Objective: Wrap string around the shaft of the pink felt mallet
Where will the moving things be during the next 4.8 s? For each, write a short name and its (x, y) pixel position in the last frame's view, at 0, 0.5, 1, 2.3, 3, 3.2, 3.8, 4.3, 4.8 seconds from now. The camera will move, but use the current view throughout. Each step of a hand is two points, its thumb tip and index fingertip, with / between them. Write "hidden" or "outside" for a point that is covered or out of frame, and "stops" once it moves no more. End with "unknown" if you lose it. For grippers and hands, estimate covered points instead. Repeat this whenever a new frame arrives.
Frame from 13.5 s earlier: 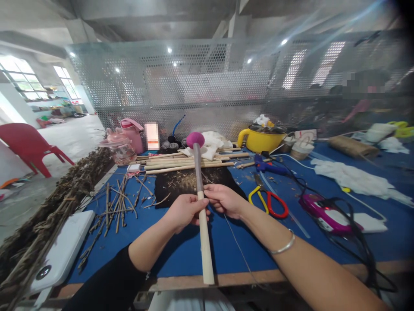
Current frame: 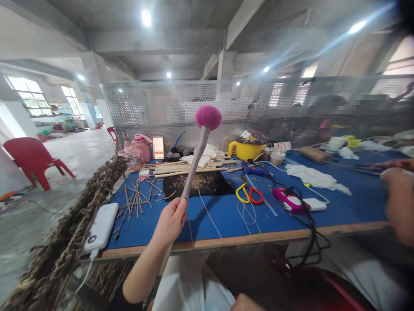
pink felt mallet with wooden shaft: (186, 194) (182, 195) (190, 196) (194, 160) (195, 171) (192, 173) (198, 168) (197, 174) (196, 178)
left hand: (186, 198)/(187, 207) (181, 200)/(181, 211) (190, 202)/(189, 213) (194, 164)/(198, 166) (196, 174)/(196, 176) (201, 177)/(194, 179) (204, 180)/(196, 177) (202, 182)/(198, 179) (198, 187)/(196, 179)

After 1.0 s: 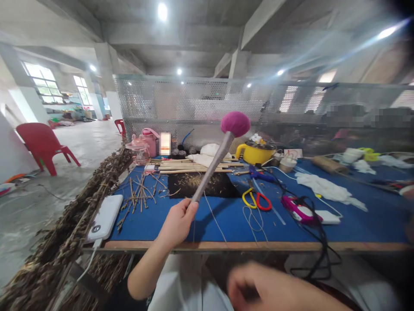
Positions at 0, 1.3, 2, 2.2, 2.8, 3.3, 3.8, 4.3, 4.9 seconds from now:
pink felt mallet with wooden shaft: (197, 197) (203, 159) (203, 171) (200, 173) (206, 168) (205, 174) (202, 179) (205, 177) (206, 176)
thin gray string: (214, 219) (218, 210) (216, 212) (217, 214) (218, 214) stops
left hand: (197, 202)/(195, 214) (203, 164)/(206, 167) (204, 175)/(204, 176) (209, 178)/(201, 179) (211, 182)/(203, 177) (209, 183)/(205, 179) (205, 187)/(203, 179) (208, 184)/(204, 181) (208, 182)/(207, 183)
right hand: (220, 270)/(213, 261) (209, 165)/(206, 164) (204, 176)/(203, 176) (202, 176)/(200, 176) (206, 174)/(204, 175) (206, 176)/(202, 178) (202, 179)/(201, 182) (204, 177)/(202, 179) (206, 177)/(204, 179)

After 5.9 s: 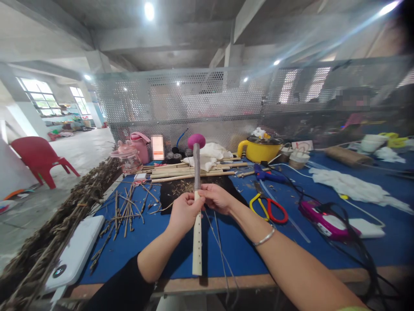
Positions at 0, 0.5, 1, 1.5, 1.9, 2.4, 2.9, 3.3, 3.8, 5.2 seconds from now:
left hand: (206, 196)/(201, 201) (207, 200)/(203, 205) (204, 201)/(200, 204) (204, 202)/(201, 203) (209, 201)/(201, 206) (203, 198)/(200, 205) (199, 203)/(198, 202) (206, 203)/(202, 205) (207, 197)/(202, 206) (202, 196)/(203, 203)

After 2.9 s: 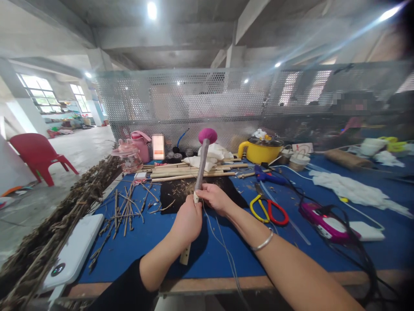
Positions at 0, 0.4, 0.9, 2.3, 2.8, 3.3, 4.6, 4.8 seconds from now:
left hand: (200, 204)/(199, 202) (207, 203)/(203, 205) (208, 197)/(203, 206) (204, 196)/(204, 203) (208, 198)/(202, 204) (209, 201)/(202, 205) (211, 208)/(204, 206) (213, 203)/(207, 204)

